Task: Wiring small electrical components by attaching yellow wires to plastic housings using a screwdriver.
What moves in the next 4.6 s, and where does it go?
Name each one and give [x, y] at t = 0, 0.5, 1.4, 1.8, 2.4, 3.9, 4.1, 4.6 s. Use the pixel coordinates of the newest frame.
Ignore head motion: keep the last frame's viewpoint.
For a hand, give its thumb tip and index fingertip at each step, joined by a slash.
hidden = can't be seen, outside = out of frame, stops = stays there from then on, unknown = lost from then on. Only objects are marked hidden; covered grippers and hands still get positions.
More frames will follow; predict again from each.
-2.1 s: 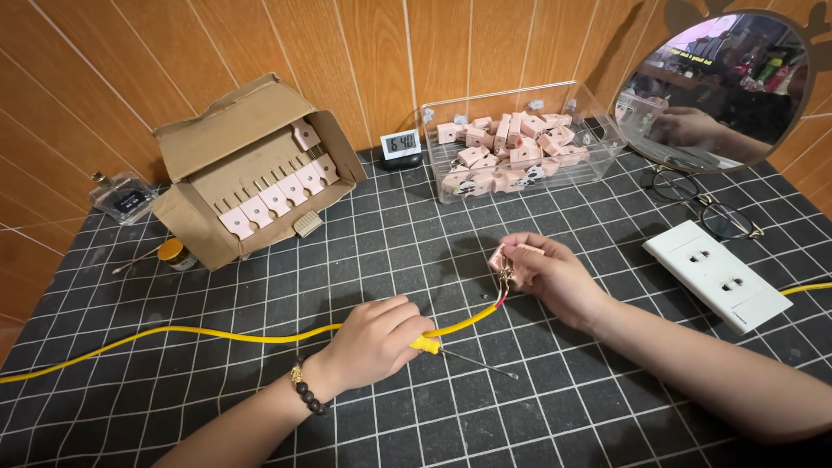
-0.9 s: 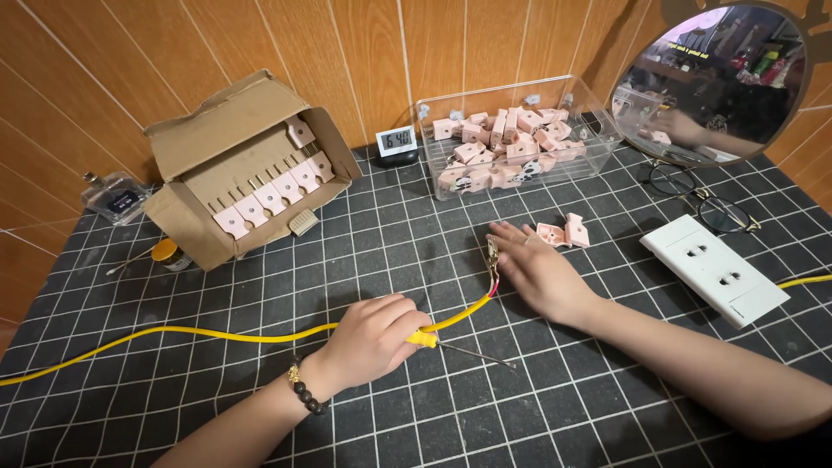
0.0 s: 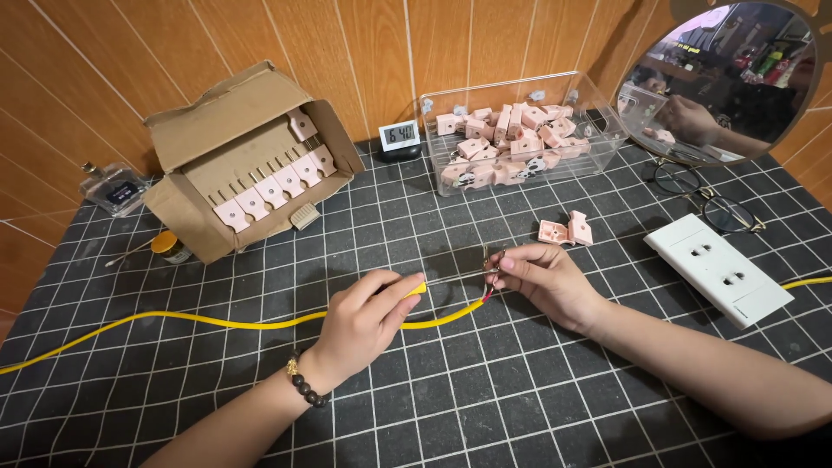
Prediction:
yellow-handled screwdriver: [421, 286] [422, 285] [424, 287] [434, 341] [429, 331] [417, 284] [421, 286] [413, 295]
brass plug prong: [487, 265] [492, 266] [490, 266] [482, 282] [465, 264] [495, 269] [493, 269] [488, 275]
left hand: [413, 298]/[422, 279] [407, 297]/[427, 286] [419, 296]/[426, 279] [431, 334]/[431, 321] [425, 320]/[426, 307] [404, 292]/[422, 281] [409, 297]/[427, 286] [408, 291]/[416, 284]
right hand: [503, 261]/[492, 255] [500, 262]/[492, 264] [498, 258]/[492, 254] [499, 256]/[498, 256] [503, 253]/[507, 255] [497, 265]/[486, 266] [494, 268]/[486, 269] [486, 274]/[481, 275]

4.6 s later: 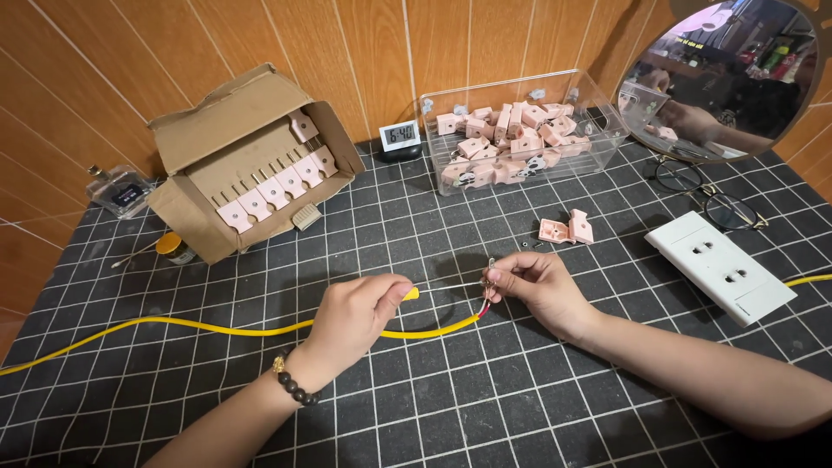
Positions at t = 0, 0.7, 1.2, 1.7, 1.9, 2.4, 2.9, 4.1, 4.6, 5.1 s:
yellow-handled screwdriver: [413, 294] [428, 332] [384, 278] [447, 368] [448, 367] [449, 359] [428, 344] [440, 302] [449, 284] [450, 288]
yellow cable: [247, 331] [246, 332] [208, 293] stops
pink plug housing half (base): [581, 227] [581, 227] [581, 227] [581, 227] [581, 227] [575, 226] [493, 314] [493, 298] [521, 252] [518, 255]
brass plug prong: [489, 274] [490, 273] [483, 278] [486, 352] [491, 346] [489, 341] [477, 316] hidden [514, 245] [511, 245]
left hand: [409, 291]/[417, 283] [433, 339]/[434, 315] [395, 283]/[396, 262] [479, 353]/[483, 332] [471, 340]/[474, 336] [471, 338]/[474, 333] [461, 321]/[468, 311] [459, 309]/[440, 285] [445, 296]/[452, 276] [442, 295]/[452, 284]
right hand: [487, 273]/[482, 274] [492, 263]/[485, 261] [483, 281]/[481, 282] [487, 347]/[478, 348] [503, 317]/[492, 313] [572, 237]/[560, 222] [489, 336]/[484, 347] [483, 308]/[493, 325] [503, 253]/[516, 274] [502, 260]/[512, 274]

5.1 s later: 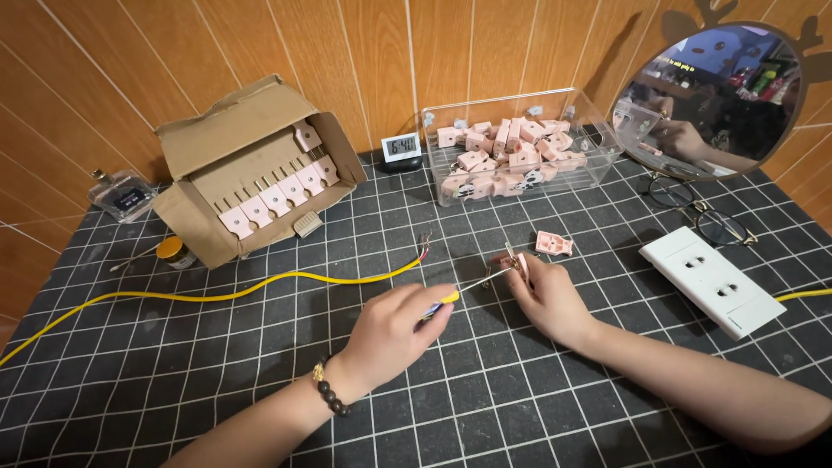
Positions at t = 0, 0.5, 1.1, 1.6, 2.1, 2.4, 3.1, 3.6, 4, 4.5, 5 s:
yellow-handled screwdriver: [452, 296] [451, 295] [448, 297] [455, 290] [417, 299] [451, 349] [449, 319] [441, 321] [450, 329] [423, 286] [445, 289]
pink plug housing half (base): [520, 265] [517, 266] [514, 267] [515, 266] [489, 308] [517, 274] [505, 281] [490, 331] [488, 334] [516, 260] [520, 254]
brass plug prong: hidden hidden hidden hidden hidden hidden [464, 320] [472, 319] [470, 329] [506, 250] [509, 247]
brass plug prong: [512, 256] [509, 259] [506, 259] [507, 259] [474, 304] [521, 266] [505, 271] [481, 306] [476, 315] [518, 248] [522, 246]
left hand: [444, 303]/[455, 293] [450, 310]/[451, 287] [451, 313]/[450, 284] [445, 306]/[454, 287] [438, 295]/[446, 280] [456, 332]/[470, 309] [447, 321]/[455, 312] [456, 318]/[463, 315] [453, 325]/[464, 322] [439, 297]/[426, 270] [442, 296]/[447, 281]
right hand: [503, 270]/[513, 285] [506, 275]/[496, 269] [504, 277]/[499, 270] [505, 274]/[501, 272] [476, 309]/[471, 302] [503, 272]/[485, 283] [492, 268]/[492, 297] [481, 308]/[476, 335] [473, 325]/[480, 348] [508, 257]/[496, 273] [514, 253]/[503, 267]

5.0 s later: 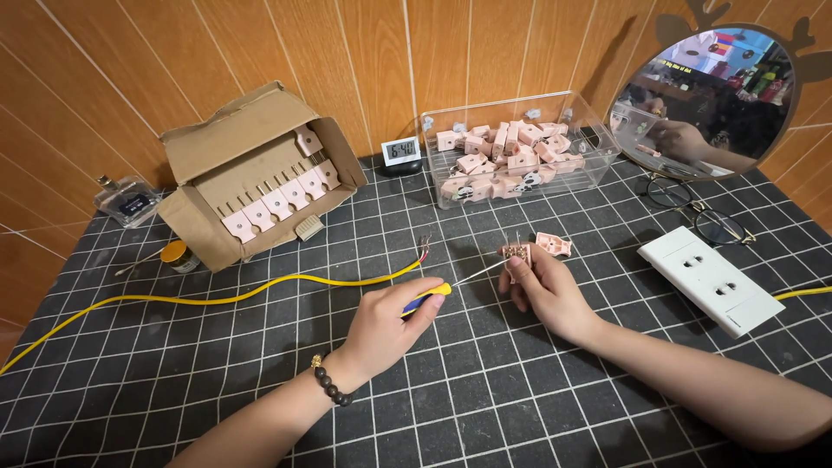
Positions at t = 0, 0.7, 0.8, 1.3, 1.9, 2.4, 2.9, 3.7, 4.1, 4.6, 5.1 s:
yellow-handled screwdriver: [443, 290] [441, 290] [439, 288] [459, 310] [452, 299] [432, 294] [432, 291] [405, 273] stops
pink plug housing half (base): [517, 255] [512, 264] [512, 265] [507, 269] [510, 266] [557, 221] [568, 218] [497, 333] [505, 295] [494, 301] [482, 316]
pink plug housing half (cover): [554, 244] [554, 244] [554, 244] [554, 244] [554, 244] [548, 244] [550, 233] [494, 360] [459, 316] [443, 314] [466, 323]
brass plug prong: [507, 248] [501, 259] [500, 258] [496, 264] [500, 259] hidden hidden [477, 319] [492, 281] [489, 284] hidden
brass plug prong: [520, 247] [510, 258] [509, 257] [503, 261] [507, 258] hidden hidden [486, 313] [505, 278] [502, 284] hidden
left hand: [441, 297]/[446, 282] [439, 294]/[444, 291] [436, 289]/[442, 290] [464, 321]/[461, 303] [451, 314]/[449, 291] [430, 302]/[432, 289] [421, 298]/[433, 280] [484, 378]/[501, 377] [453, 317]/[459, 299] [458, 331]/[448, 292] [481, 351]/[466, 323]
right hand: [512, 254]/[502, 268] [505, 272]/[505, 286] [505, 274]/[506, 286] [501, 278]/[504, 292] [505, 275]/[507, 291] [549, 222]/[545, 233] [560, 211]/[550, 217] [489, 329]/[489, 346] [499, 292]/[480, 301] [490, 301]/[473, 293] [491, 320]/[455, 306]

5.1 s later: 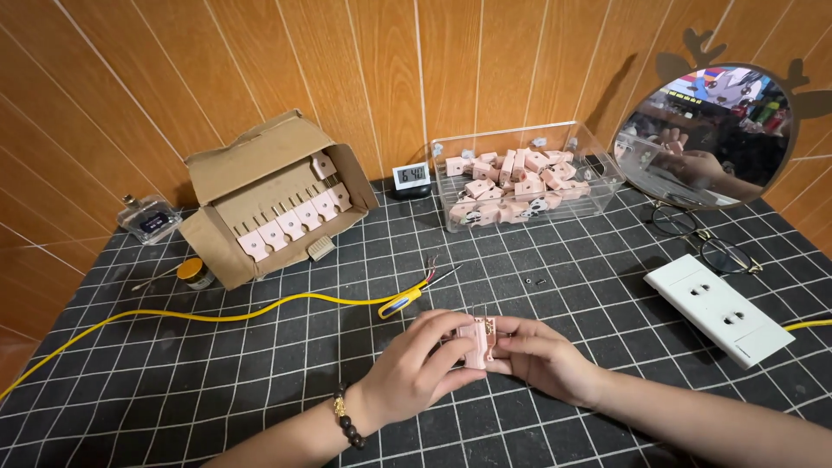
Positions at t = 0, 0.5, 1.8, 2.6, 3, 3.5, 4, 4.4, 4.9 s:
pink plug housing half (base): [487, 338] [485, 344] [462, 330] [483, 321] [527, 265] [527, 269] [511, 286] [496, 302] [486, 314]
pink plug housing half (cover): [472, 344] [476, 347] [463, 329] [483, 320] [527, 264] [527, 267] [511, 283] [495, 301] [484, 313]
left hand: [486, 373]/[471, 345] [490, 374]/[476, 346] [458, 323]/[454, 320] [484, 317]/[475, 305] [496, 368]/[524, 340] [500, 376]/[516, 349] [481, 348]/[481, 344] [490, 324]/[495, 320] [485, 321]/[470, 287]
right hand: [497, 342]/[461, 328] [497, 341]/[463, 331] [543, 284]/[536, 279] [488, 338]/[477, 311] [523, 279]/[519, 267] [523, 281]/[522, 268] [501, 297]/[501, 287] [489, 323]/[488, 306] [482, 336]/[480, 313]

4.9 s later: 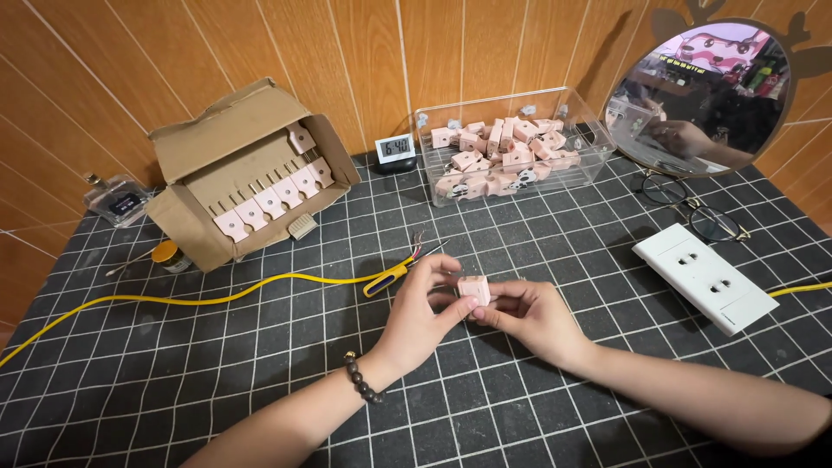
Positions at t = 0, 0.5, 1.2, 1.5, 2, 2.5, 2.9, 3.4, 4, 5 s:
pink plug housing half (base): [474, 291] [474, 295] [443, 270] [452, 277] [477, 302] [470, 293] [473, 298] [473, 297] [475, 296] [498, 271]
pink plug housing half (cover): [473, 290] [474, 293] [444, 268] [453, 275] [476, 302] [469, 293] [472, 296] [471, 297] [474, 294] [498, 270]
left hand: [473, 299]/[458, 265] [477, 308]/[472, 268] [445, 273]/[438, 257] [456, 282]/[451, 260] [477, 310]/[476, 287] [472, 300]/[472, 281] [475, 304]/[477, 281] [473, 296]/[479, 271] [477, 301]/[474, 276] [399, 282]/[401, 256]
right hand: [471, 314]/[469, 290] [472, 319]/[468, 293] [470, 328]/[463, 321] [477, 312]/[478, 309] [484, 290]/[478, 299] [479, 306]/[467, 291] [473, 320]/[467, 302] [487, 297]/[468, 296] [476, 314]/[463, 298] [494, 277]/[491, 275]

